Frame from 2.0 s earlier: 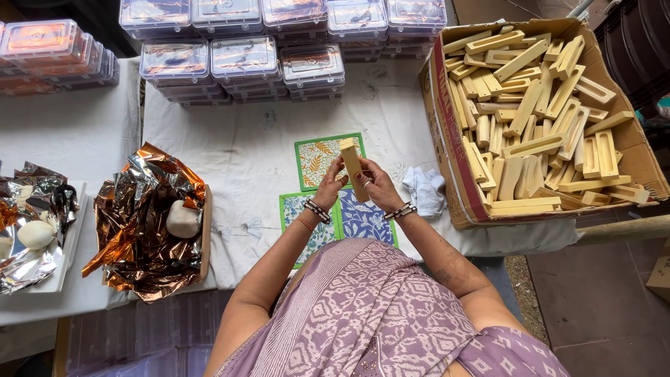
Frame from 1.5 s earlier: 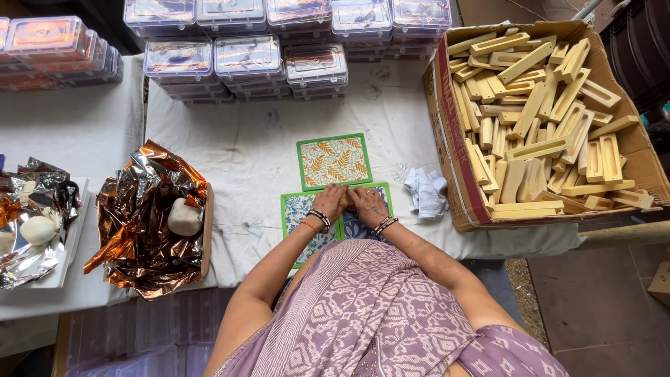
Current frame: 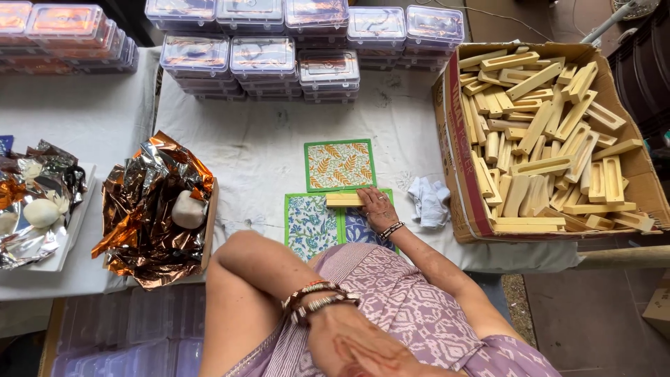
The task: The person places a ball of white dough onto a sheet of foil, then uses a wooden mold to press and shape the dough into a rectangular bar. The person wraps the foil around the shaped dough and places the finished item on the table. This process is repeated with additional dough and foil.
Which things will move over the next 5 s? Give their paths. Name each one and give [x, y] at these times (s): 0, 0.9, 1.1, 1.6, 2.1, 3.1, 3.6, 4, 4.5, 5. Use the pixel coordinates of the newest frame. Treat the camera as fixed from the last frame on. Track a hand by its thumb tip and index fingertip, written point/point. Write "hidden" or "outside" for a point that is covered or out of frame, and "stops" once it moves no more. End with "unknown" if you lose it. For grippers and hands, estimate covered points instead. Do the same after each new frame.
wooden mold bar: [344, 199] [344, 203] [342, 203] [341, 205] [340, 205] [339, 206] [314, 209] stops
silver and copper foil sheet: hidden hidden hidden hidden hidden hidden hidden [162, 200] [165, 207] [171, 214]
left hand: [362, 337]/[405, 328] [300, 191]/[313, 155] [309, 226]/[301, 196] [193, 188]/[192, 179] [153, 201]/[147, 198] [178, 211]/[163, 200] [142, 212]/[136, 205] [158, 219]/[139, 207] [159, 217]/[150, 213] [171, 219]/[159, 204]
right hand: [364, 210]/[359, 189] [366, 210]/[360, 191] [366, 209]/[359, 190] [365, 210]/[358, 191] [366, 211]/[358, 192] [365, 211]/[357, 192] [310, 196]/[311, 181] [196, 223]/[169, 210] [182, 201]/[183, 203] [186, 204]/[185, 209]

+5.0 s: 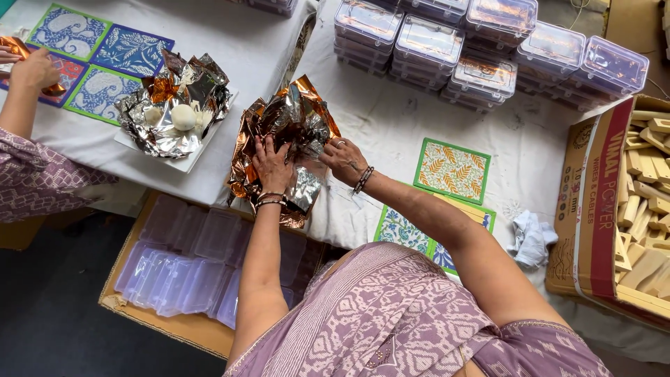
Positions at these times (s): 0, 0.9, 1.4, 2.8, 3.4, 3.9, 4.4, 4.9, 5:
silver and copper foil sheet: [312, 157] [358, 138] [470, 165] [436, 163] stops
white dough lump: [311, 165] [311, 165] [311, 165] [311, 165] [310, 160] [301, 148] [310, 161] stops
left hand: [295, 161]/[290, 143] [290, 168]/[285, 142] [307, 173]/[283, 134] [283, 154]/[270, 127] [290, 158]/[279, 136] [286, 157]/[277, 131] [287, 167]/[277, 142] [304, 139]/[298, 122] [323, 139]/[316, 122]
right hand: [329, 153]/[325, 157] [410, 111]/[406, 103] [509, 173]/[501, 170] [373, 161]/[372, 146] [316, 175]/[304, 147] [305, 165]/[298, 135] [333, 134]/[311, 104] outside outside

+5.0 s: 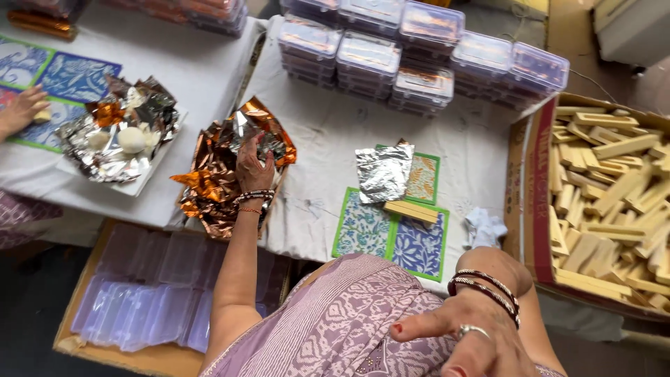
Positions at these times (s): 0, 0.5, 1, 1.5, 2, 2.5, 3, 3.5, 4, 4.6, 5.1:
silver and copper foil sheet: [383, 172] [383, 172] [377, 164] [384, 157] [407, 157] [397, 180] [395, 170] [401, 132] [413, 176] [395, 164] [391, 154]
left hand: [269, 151]/[261, 135] [360, 166]/[361, 151] [368, 205]/[376, 181] [370, 174]/[370, 175] [398, 158]/[407, 160] [368, 174]/[356, 166] [375, 188]/[361, 173] [379, 127]/[378, 125] [398, 190]/[406, 188] [359, 152]/[356, 144] [391, 164]/[382, 149]
right hand: outside [477, 181]/[521, 143] [442, 274]/[440, 284] [409, 217]/[415, 191] [420, 222]/[420, 202] stops

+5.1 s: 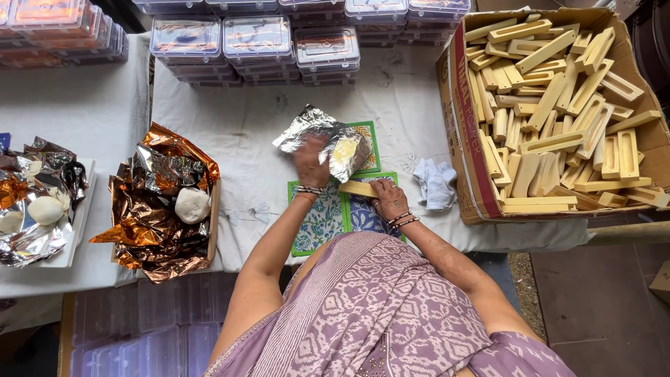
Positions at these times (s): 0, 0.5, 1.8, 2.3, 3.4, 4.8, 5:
wooden mold bar: [360, 188] [368, 186] [340, 171] stops
silver and copper foil sheet: [323, 141] [323, 140] [337, 138] stops
left hand: [328, 151]/[315, 139] [330, 179]/[332, 163] [330, 190]/[327, 177] [332, 188]/[330, 183] [321, 175]/[319, 158] [334, 189]/[332, 186] [337, 190]/[333, 183]
right hand: [373, 202]/[370, 180] [382, 199]/[381, 181] [358, 179]/[353, 158] [358, 178]/[352, 159] [365, 166]/[362, 158] [353, 189]/[351, 163] [353, 188]/[351, 163]

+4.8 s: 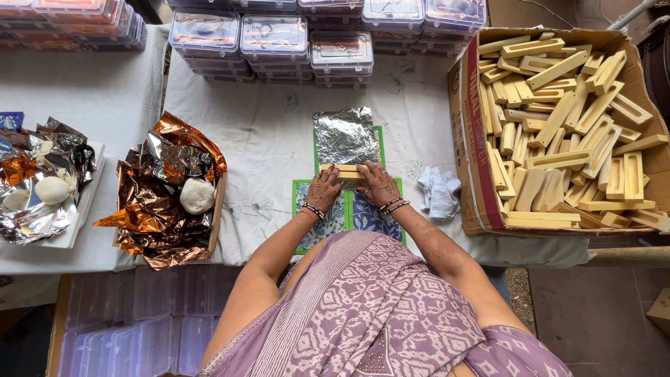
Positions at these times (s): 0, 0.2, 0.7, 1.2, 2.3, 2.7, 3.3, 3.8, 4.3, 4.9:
silver and copper foil sheet: [344, 139] [343, 140] [344, 140] [350, 142] [343, 142] [344, 143] [342, 149] stops
left hand: [338, 191]/[336, 188] [341, 192]/[338, 185] [338, 185]/[338, 184] [333, 186]/[333, 174] [337, 172]/[339, 161] [328, 169]/[337, 162] [329, 167]/[334, 161] [333, 169]/[328, 162] [326, 172]/[328, 162] [327, 171]/[329, 165]
right hand: [357, 191]/[358, 166] [358, 190]/[357, 166] [358, 191]/[357, 166] [365, 183]/[358, 171] [362, 164]/[360, 161] [372, 157]/[371, 155] [362, 169]/[355, 162] [359, 167]/[359, 158] [361, 169]/[358, 163] [358, 169]/[359, 156]

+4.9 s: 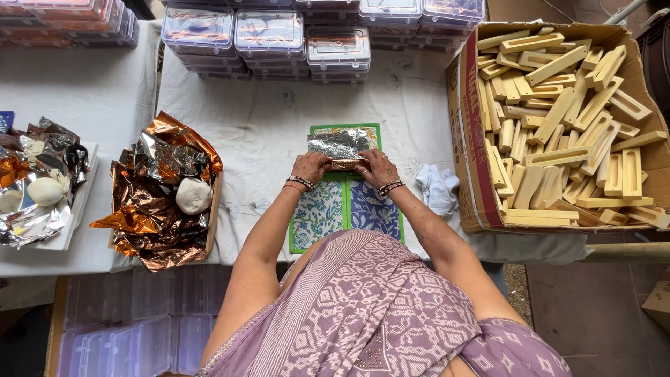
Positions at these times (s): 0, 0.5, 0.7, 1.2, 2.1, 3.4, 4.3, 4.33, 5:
silver and copper foil sheet: [340, 151] [342, 157] [342, 157] [342, 158] [344, 162] [343, 166] stops

